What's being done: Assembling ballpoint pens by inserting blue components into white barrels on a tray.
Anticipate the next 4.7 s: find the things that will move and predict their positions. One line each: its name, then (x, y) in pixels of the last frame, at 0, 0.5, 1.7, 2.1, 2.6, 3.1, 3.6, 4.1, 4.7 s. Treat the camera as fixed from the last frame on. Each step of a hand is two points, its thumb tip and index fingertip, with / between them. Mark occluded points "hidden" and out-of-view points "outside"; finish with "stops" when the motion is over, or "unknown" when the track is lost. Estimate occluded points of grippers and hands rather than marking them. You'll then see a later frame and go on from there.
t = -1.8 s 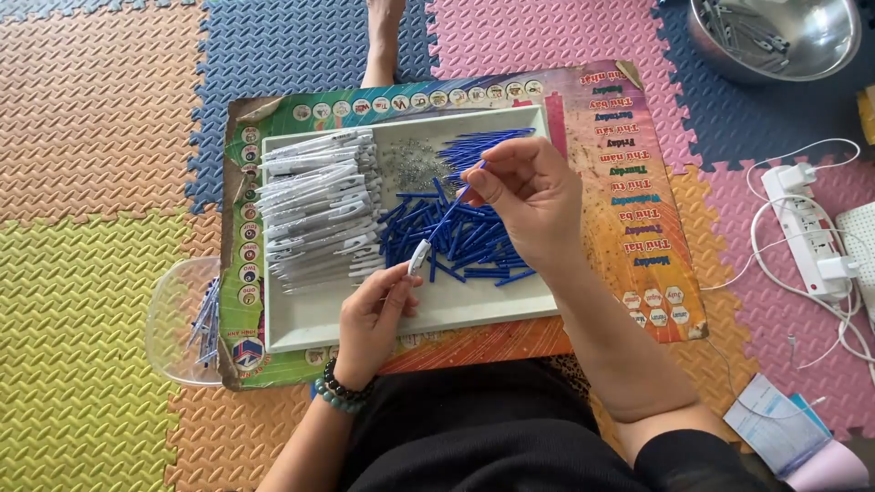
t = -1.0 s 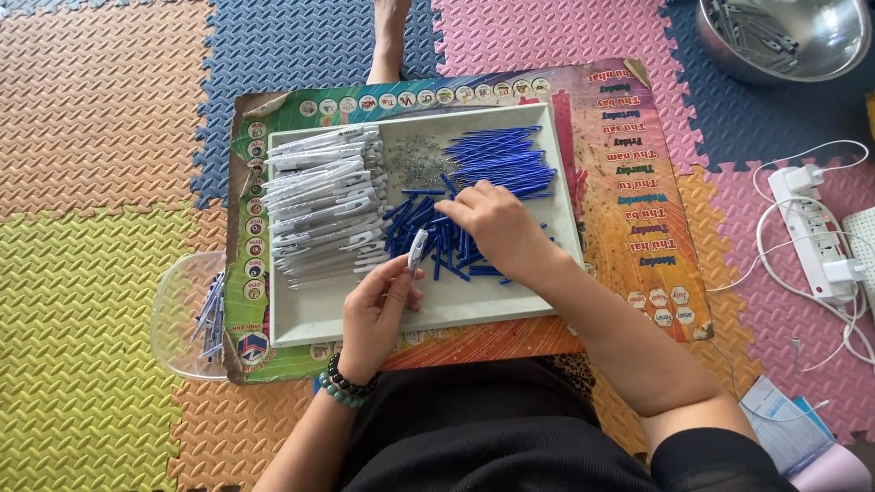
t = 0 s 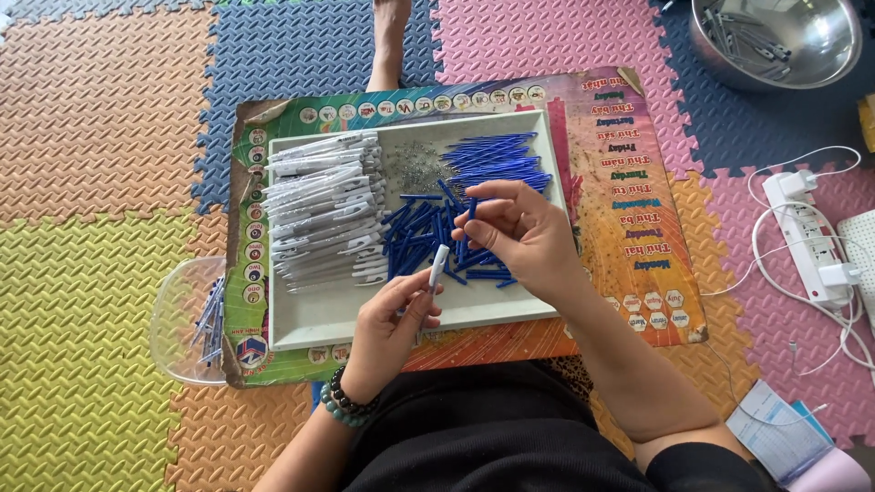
white pen barrel: (435, 275) (442, 276) (432, 273) (305, 253) hidden hidden hidden hidden hidden
dark blue pen plunger: (469, 221) (463, 227) (446, 239) (308, 222) hidden hidden hidden hidden hidden
white pen barrel: hidden hidden hidden hidden hidden hidden hidden (351, 274) (442, 261)
small metal spring: hidden hidden hidden hidden hidden (441, 182) (500, 200) (489, 207) (471, 219)
left hand: (428, 295)/(434, 265) (432, 299)/(439, 268) (423, 294)/(431, 267) (297, 283)/(299, 259) (177, 327)/(171, 313) (329, 290)/(330, 266) (358, 290)/(356, 264) (348, 285)/(347, 268) (446, 277)/(442, 244)
right hand: (469, 227)/(467, 187) (461, 229)/(466, 202) (451, 238)/(447, 237) (469, 183)/(465, 178) (441, 166)/(443, 162) (442, 184)/(442, 176) (502, 204)/(498, 200) (495, 214)/(487, 205) (481, 223)/(485, 207)

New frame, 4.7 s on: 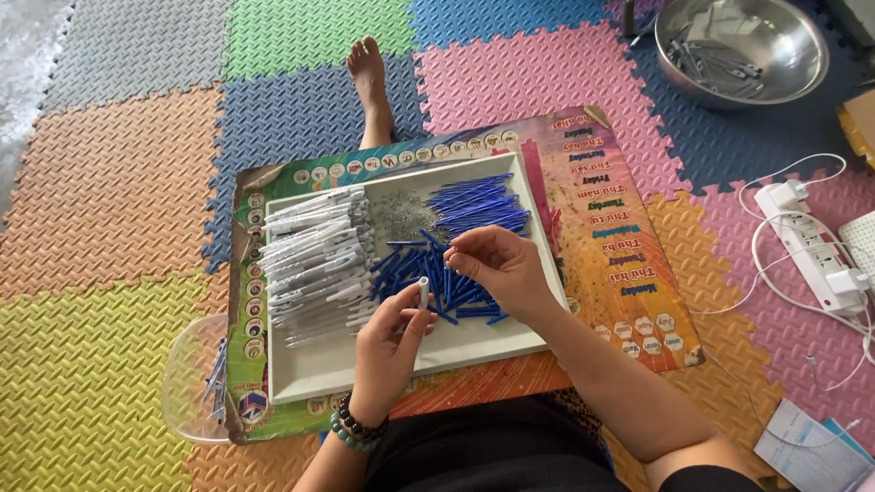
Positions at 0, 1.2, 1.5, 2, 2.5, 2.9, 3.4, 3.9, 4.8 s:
white pen barrel: (422, 303) (404, 308) (406, 306) (422, 310) (429, 315) (405, 306) (404, 306) (419, 310) (427, 315)
thin blue ink refill: hidden (483, 240) (476, 237) (484, 241) (448, 276) hidden hidden hidden hidden
dark blue pen plunger: hidden hidden hidden hidden hidden hidden (422, 293) (441, 275) (439, 285)
left hand: (427, 319)/(422, 288) (398, 307)/(399, 276) (402, 313)/(400, 283) (413, 317)/(421, 293) (418, 323)/(429, 298) (395, 315)/(402, 289) (395, 315)/(401, 290) (411, 320)/(419, 294) (418, 323)/(428, 298)
right hand: (456, 265)/(457, 250) (508, 241)/(507, 232) (499, 233)/(498, 232) (519, 204)/(514, 200) (461, 250)/(463, 237) (430, 307)/(436, 299) (433, 283)/(429, 282) (444, 282)/(439, 272) (448, 276)/(440, 281)

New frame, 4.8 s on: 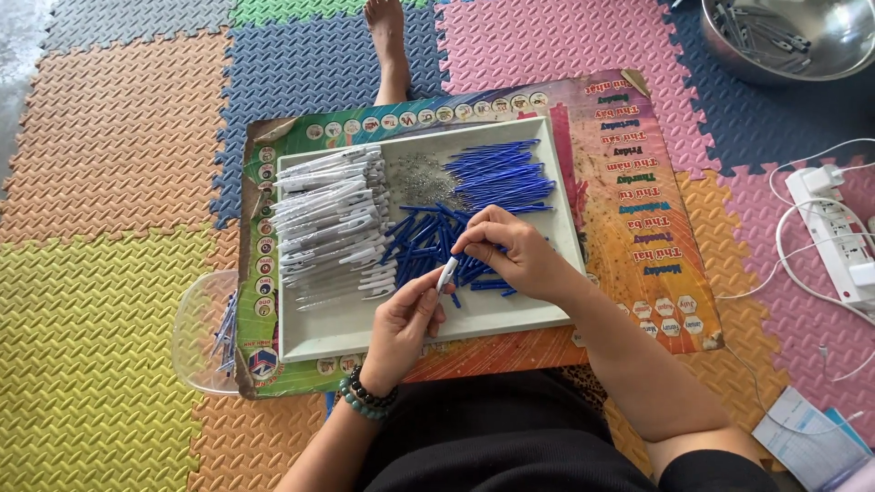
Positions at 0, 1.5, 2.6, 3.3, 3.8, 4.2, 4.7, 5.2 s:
white pen barrel: (442, 284) (439, 281) (147, 302) hidden hidden hidden hidden hidden
dark blue pen plunger: (457, 254) (452, 254) (138, 276) hidden hidden hidden hidden hidden
white pen barrel: hidden hidden hidden hidden (345, 300) (389, 273) (433, 259) (446, 266)
small metal spring: hidden hidden hidden hidden hidden hidden (449, 214) (451, 240)
left hand: (432, 292)/(444, 267) (428, 291)/(440, 268) (147, 312)/(135, 298) (352, 297)/(356, 286) (349, 301)/(349, 293) (382, 286)/(386, 268) (439, 282)/(425, 238) (447, 291)/(443, 253)
right hand: (467, 245)/(457, 250) (456, 255)/(453, 254) (463, 234)/(460, 229) (455, 188)/(457, 186) (457, 187)/(460, 184) (455, 193)/(463, 189) (468, 228)/(452, 214) (469, 249)/(456, 239)

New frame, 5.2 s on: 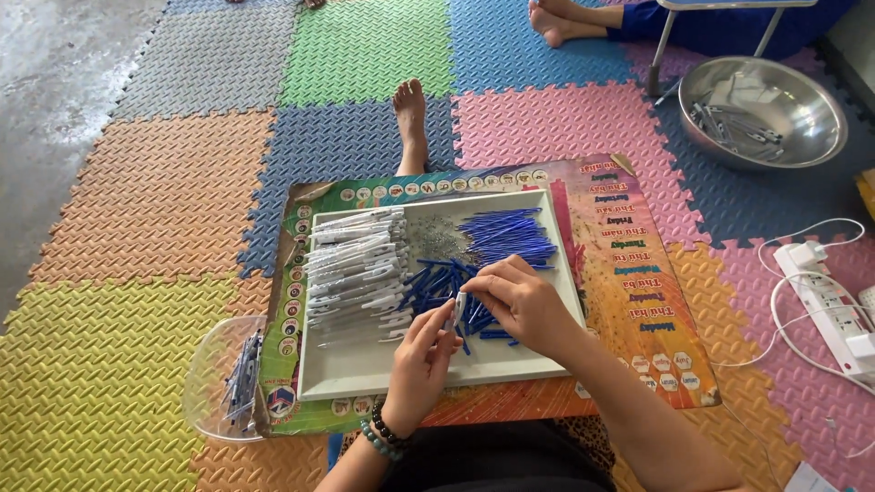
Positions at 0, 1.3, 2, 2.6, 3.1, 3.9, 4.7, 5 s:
left hand: (454, 340)/(452, 304) (449, 333)/(451, 299) (442, 323)/(449, 294) (455, 333)/(465, 302) (449, 328)/(454, 298) (456, 333)/(465, 302) stops
right hand: (477, 300)/(466, 290) (532, 255)/(520, 243) (520, 251)/(517, 250) (523, 234)/(514, 242) (522, 272)/(530, 268) (513, 277)/(507, 274) (491, 263)/(481, 252) (486, 273)/(482, 258)

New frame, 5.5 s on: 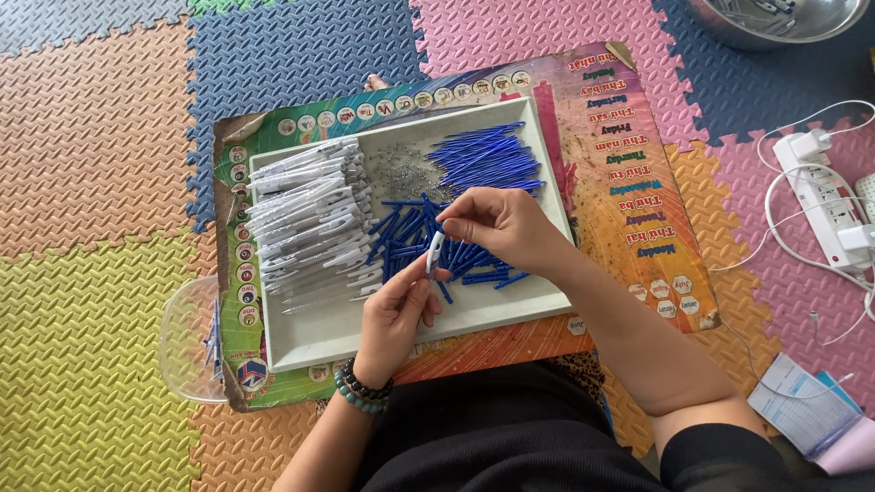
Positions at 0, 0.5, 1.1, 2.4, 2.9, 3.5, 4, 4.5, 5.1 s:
dark blue pen plunger: (442, 230) (442, 232) (445, 235) (448, 243) (447, 243) (447, 249) (443, 240) (440, 239) (436, 237)
right hand: (449, 227)/(444, 224) (448, 232)/(443, 231) (447, 232)/(451, 236) (446, 235)/(457, 234) (446, 234)/(455, 233) (441, 235)/(458, 240) (447, 235)/(451, 239) (444, 231)/(447, 239) (440, 227)/(439, 231)

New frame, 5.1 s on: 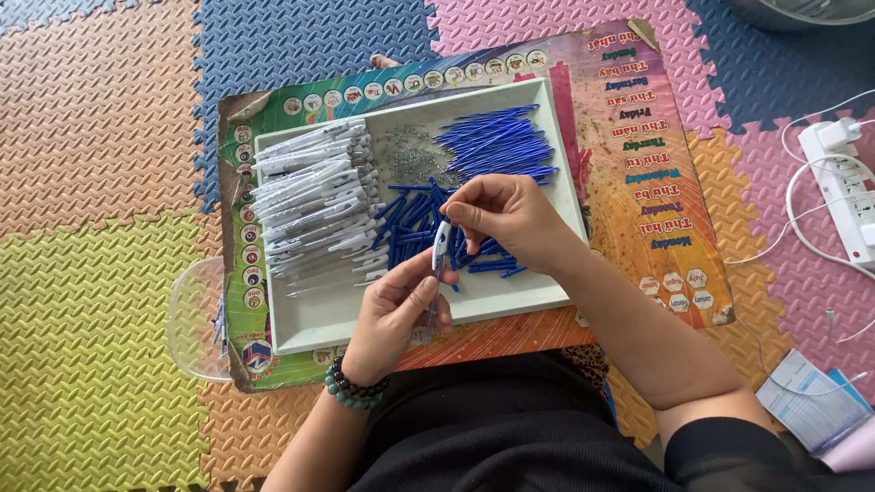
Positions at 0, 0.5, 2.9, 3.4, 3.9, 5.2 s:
white pen barrel: (437, 260) (433, 263) hidden hidden hidden (426, 223)
dark blue pen plunger: (446, 220) (443, 225) hidden hidden hidden (432, 179)
left hand: (429, 280)/(437, 245) (424, 283)/(435, 247) (381, 238)/(371, 226) (323, 236)/(298, 201) (322, 282)/(306, 261) (421, 251)/(425, 225)
right hand: (450, 210)/(448, 214) (449, 229)/(451, 232) unknown

